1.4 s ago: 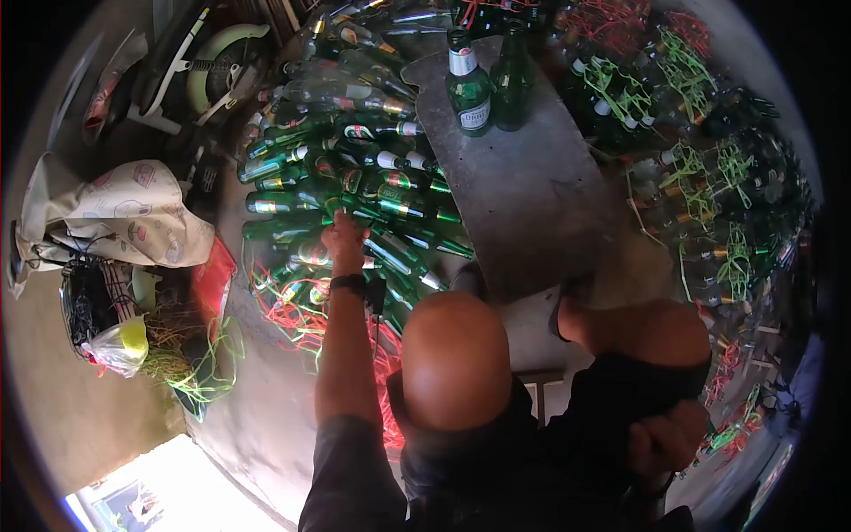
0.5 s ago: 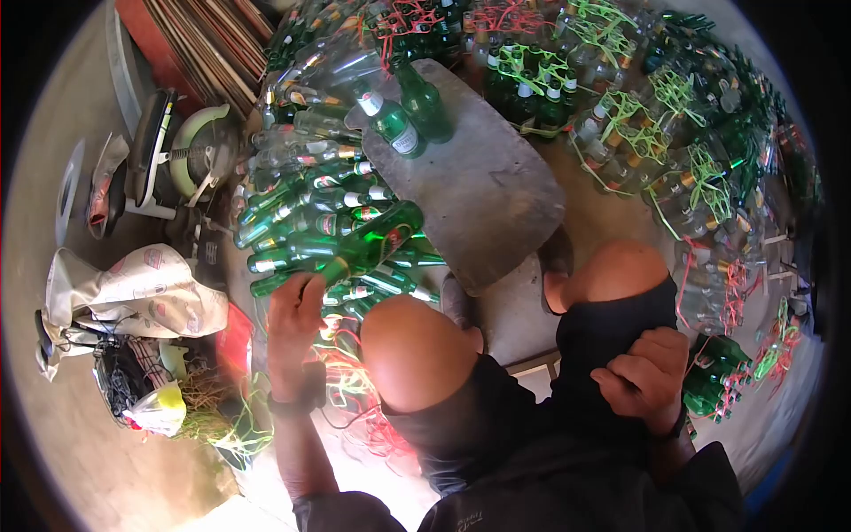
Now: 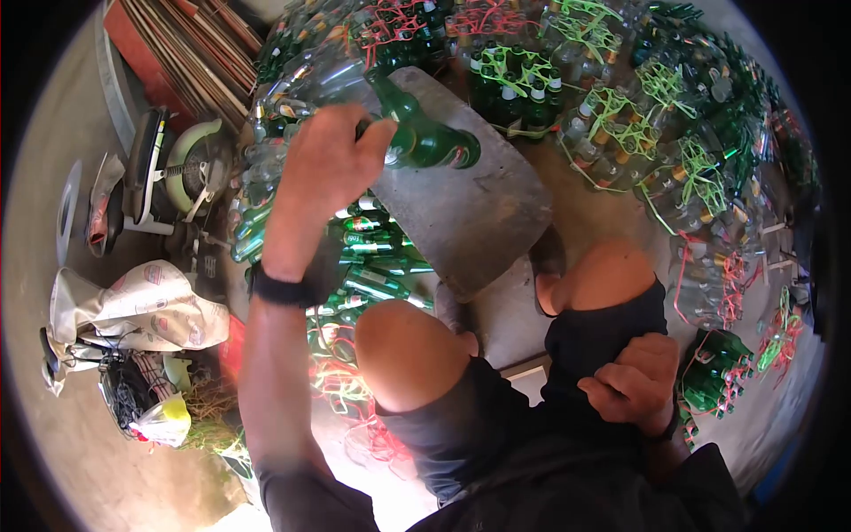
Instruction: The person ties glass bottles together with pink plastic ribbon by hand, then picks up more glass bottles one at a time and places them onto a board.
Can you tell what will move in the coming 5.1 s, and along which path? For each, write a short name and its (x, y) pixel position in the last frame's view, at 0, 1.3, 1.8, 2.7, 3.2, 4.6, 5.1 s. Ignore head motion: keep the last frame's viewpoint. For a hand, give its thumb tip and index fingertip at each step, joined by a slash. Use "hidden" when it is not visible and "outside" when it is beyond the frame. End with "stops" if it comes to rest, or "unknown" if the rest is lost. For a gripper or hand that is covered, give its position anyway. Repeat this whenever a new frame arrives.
green beer bottle with dark 1903 neck label: (428, 145) (440, 103) stops
green beer bottle with white neck label: (309, 306) (309, 306) (309, 306) (309, 306) (309, 306) (310, 322) (308, 338)
left hand: (381, 123)/(370, 130) (426, 59)/(407, 58) (432, 57)/(406, 57) (331, 298)/(335, 306) (358, 306)/(364, 311) (350, 313)/(355, 317) (315, 357)/(325, 364)
right hand: (580, 378)/(608, 379) (597, 381)/(621, 375) (597, 378)/(621, 375) (605, 363)/(618, 368) (607, 354)/(620, 360) (620, 351)/(629, 352) (607, 357)/(619, 356)

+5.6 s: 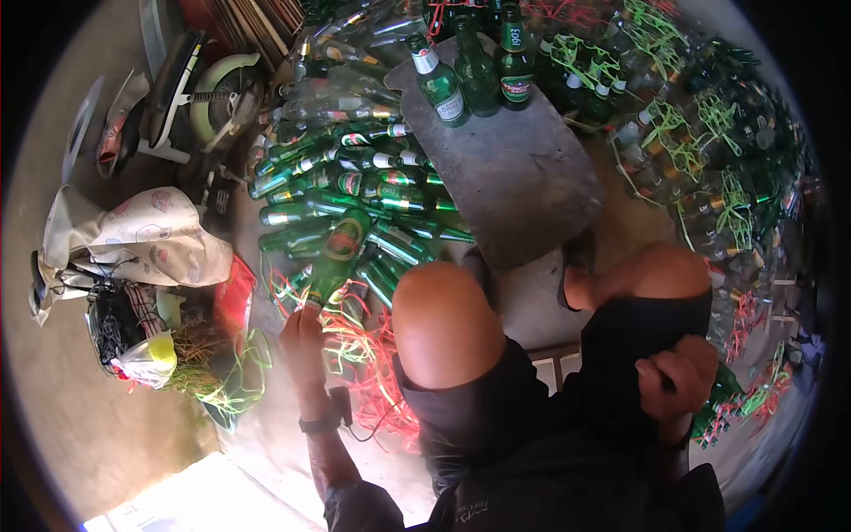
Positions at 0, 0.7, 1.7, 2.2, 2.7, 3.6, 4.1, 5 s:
green beer bottle with white neck label: (338, 254) (444, 136) (459, 115) stops
left hand: (308, 308)/(321, 321) (412, 127)/(394, 142) (445, 73)/(422, 82) (459, 73)/(427, 85) (370, 163)/(359, 165) (412, 315)/(406, 319) (419, 320)/(418, 325) (414, 320)/(411, 324)
right hand: (645, 360)/(657, 363) (641, 369)/(652, 370) (644, 374)/(658, 373) (638, 370)/(657, 371) (658, 361)/(664, 364) (672, 343)/(676, 342) (677, 339)/(677, 341) (671, 347)/(676, 347)

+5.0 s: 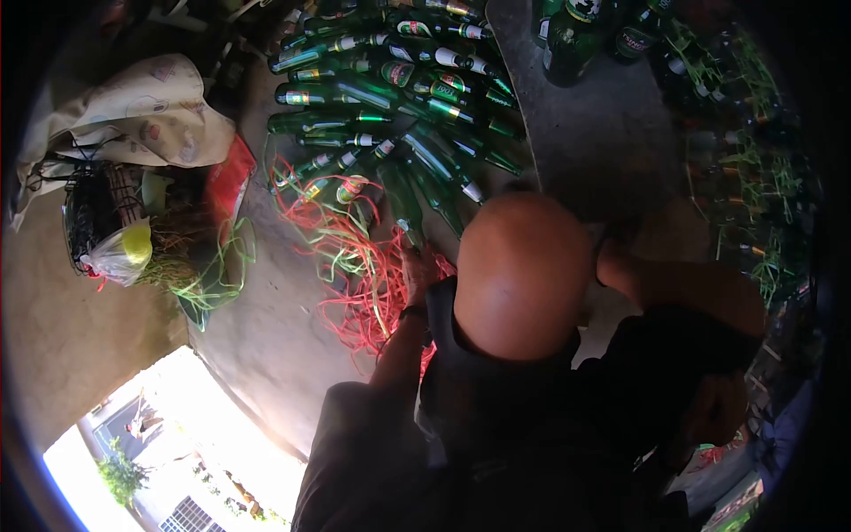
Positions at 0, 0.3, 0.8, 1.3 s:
plain green glass bottle: (402, 198) (392, 200) (386, 219) (566, 122)
left hand: (430, 242)/(423, 244) (390, 248)/(392, 250) (345, 238)/(345, 242) (520, 85)/(502, 75)
right hand: (712, 380)/(713, 380) (709, 376)/(709, 378) (691, 375)/(701, 385) (690, 381)/(701, 393)

